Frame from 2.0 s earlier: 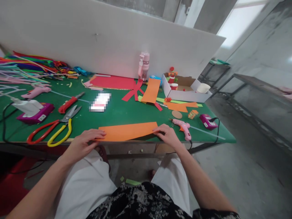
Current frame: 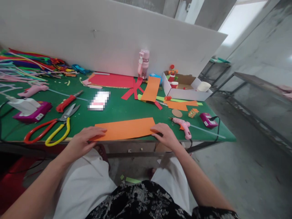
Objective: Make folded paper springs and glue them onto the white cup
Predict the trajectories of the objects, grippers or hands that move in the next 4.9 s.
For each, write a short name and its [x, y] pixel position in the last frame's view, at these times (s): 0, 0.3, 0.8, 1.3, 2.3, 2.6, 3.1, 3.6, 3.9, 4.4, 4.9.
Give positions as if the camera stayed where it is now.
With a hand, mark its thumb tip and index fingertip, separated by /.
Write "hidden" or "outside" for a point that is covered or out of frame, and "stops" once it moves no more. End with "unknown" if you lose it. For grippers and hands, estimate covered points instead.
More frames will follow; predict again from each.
long orange paper strip: [125, 130] [126, 129] [126, 129] [126, 129] [127, 129] [127, 128] [127, 129] [131, 129] [130, 126] [129, 129] [128, 130]
left hand: [99, 137]/[104, 136] [98, 137]/[100, 137] [101, 131]/[94, 136] [100, 130]/[97, 135] [99, 129]/[97, 134] [100, 128]/[97, 133] [99, 128]/[98, 126] [97, 132]/[112, 128] [99, 133]/[107, 132] [98, 132]/[110, 129] [98, 130]/[111, 128]
right hand: [153, 132]/[149, 130] [152, 129]/[150, 130] [151, 127]/[159, 131] [152, 127]/[158, 129] [152, 126]/[156, 128] [152, 126]/[156, 128] [152, 126]/[155, 127] [158, 125]/[157, 121] [97, 149]/[102, 129] [107, 151]/[117, 129] [132, 146]/[137, 127]

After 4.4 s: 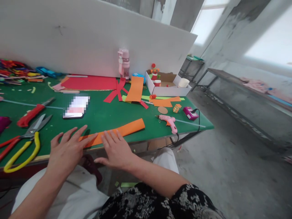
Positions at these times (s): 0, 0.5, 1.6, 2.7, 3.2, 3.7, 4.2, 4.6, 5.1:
long orange paper strip: [115, 133] [115, 134] [110, 133] [124, 125] [124, 125] [123, 125] [123, 124] [125, 127] [126, 128]
left hand: [78, 142]/[94, 136] [78, 140]/[94, 135] [89, 156]/[82, 139] [132, 136]/[128, 139] [126, 146]/[123, 148] [127, 141]/[128, 140] [110, 164]/[114, 167] [16, 143]/[15, 138] [28, 120]/[26, 114]
right hand: [92, 162]/[102, 135] [120, 150]/[124, 129] [130, 142]/[128, 129] [141, 136]/[139, 130] [143, 135]/[140, 131] [142, 136]/[140, 130] [139, 132]/[137, 126] [114, 133]/[111, 122] [105, 134]/[99, 128]

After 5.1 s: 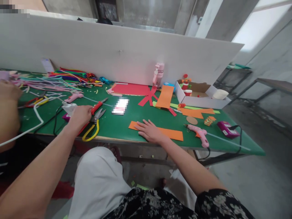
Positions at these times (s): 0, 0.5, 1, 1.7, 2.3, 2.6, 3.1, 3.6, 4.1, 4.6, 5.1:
red utility knife: [98, 106] [102, 103] [134, 143] [131, 140] [157, 150] [150, 150] [132, 141] [128, 144] [111, 131] [112, 129] [112, 128]
left hand: [96, 111]/[94, 107] [104, 106]/[99, 104] [130, 142]/[140, 134] [128, 140]/[138, 132] [152, 149]/[164, 140] [146, 148]/[157, 137] [128, 141]/[135, 131] [123, 144]/[131, 133] [110, 133]/[110, 131] [108, 133]/[113, 128] [107, 129]/[113, 126]
right hand: [138, 132]/[133, 126] [137, 137]/[134, 129] [143, 145]/[141, 134] [164, 147]/[163, 136] [176, 151]/[173, 140] [177, 151]/[174, 140] [178, 151]/[174, 140] [177, 142]/[175, 135] [143, 132]/[140, 126] [142, 128]/[139, 122] [141, 131]/[136, 125]

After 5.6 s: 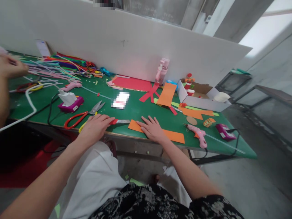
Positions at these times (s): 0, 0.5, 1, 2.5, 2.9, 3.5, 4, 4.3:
red utility knife: [114, 122] [114, 127] [115, 126] [120, 130] [120, 130] [123, 131] [128, 131] [130, 132]
left hand: [106, 123]/[114, 119] [109, 128]/[115, 125] [106, 128]/[116, 124] [112, 131]/[121, 127] [111, 132]/[120, 128] [116, 132]/[124, 128] [118, 133]/[128, 130] [119, 135]/[129, 131]
right hand: [140, 127]/[136, 121] [139, 128]/[135, 122] [138, 126]/[130, 123] [137, 126]/[130, 123] [147, 128]/[139, 126] stops

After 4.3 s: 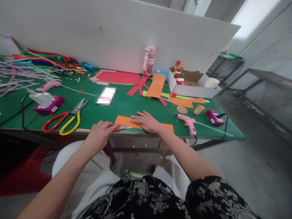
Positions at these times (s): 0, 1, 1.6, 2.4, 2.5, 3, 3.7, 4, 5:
long orange paper strip: [144, 125] [138, 123] [138, 123] [138, 123] [138, 122] [137, 123] [137, 123] [132, 121] [132, 121]
red utility knife: [118, 128] [114, 127] [117, 127] [123, 126] [125, 126] [126, 129] [131, 129] [125, 127] [131, 129]
left hand: [106, 132]/[117, 126] [105, 129]/[115, 125] [107, 129]/[117, 125] [113, 129]/[122, 125] [114, 129]/[123, 125] [117, 131]/[127, 126] [121, 132]/[131, 127] [116, 130]/[127, 125] [122, 131]/[132, 127]
right hand: [137, 122]/[128, 120] [131, 119]/[123, 118] [138, 117]/[130, 114] [144, 122]/[137, 120] [144, 122]/[136, 120] [145, 122]/[136, 120] [144, 122]/[135, 120] [140, 119]/[133, 115] [149, 125]/[141, 121]

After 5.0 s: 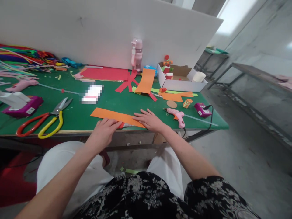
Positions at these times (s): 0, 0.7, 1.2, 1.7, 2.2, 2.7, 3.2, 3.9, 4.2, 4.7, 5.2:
long orange paper strip: [121, 118] [122, 118] [122, 118] [122, 119] [122, 119] [126, 117] [127, 114] [123, 113] [126, 111] [128, 112] [125, 114]
red utility knife: [121, 126] [123, 127] [127, 127] [129, 128] [134, 127] [127, 132] [63, 105] [95, 86] [113, 85] stops
left hand: [111, 128]/[122, 124] [114, 129]/[124, 125] [116, 130]/[126, 125] [121, 131]/[130, 126] [124, 131]/[133, 126] [114, 133]/[125, 126] [69, 109]/[67, 107] [97, 87]/[95, 85] [115, 87]/[114, 84] [117, 110]/[118, 107] [115, 109]/[115, 111]
right hand: [139, 121]/[132, 118] [141, 120]/[133, 116] [144, 121]/[137, 118] [144, 121]/[137, 118] [145, 121]/[136, 118] [146, 120]/[138, 117] [146, 116]/[142, 113] [130, 119]/[125, 113] [135, 116]/[130, 108] [135, 117]/[133, 109] [131, 116]/[129, 108]

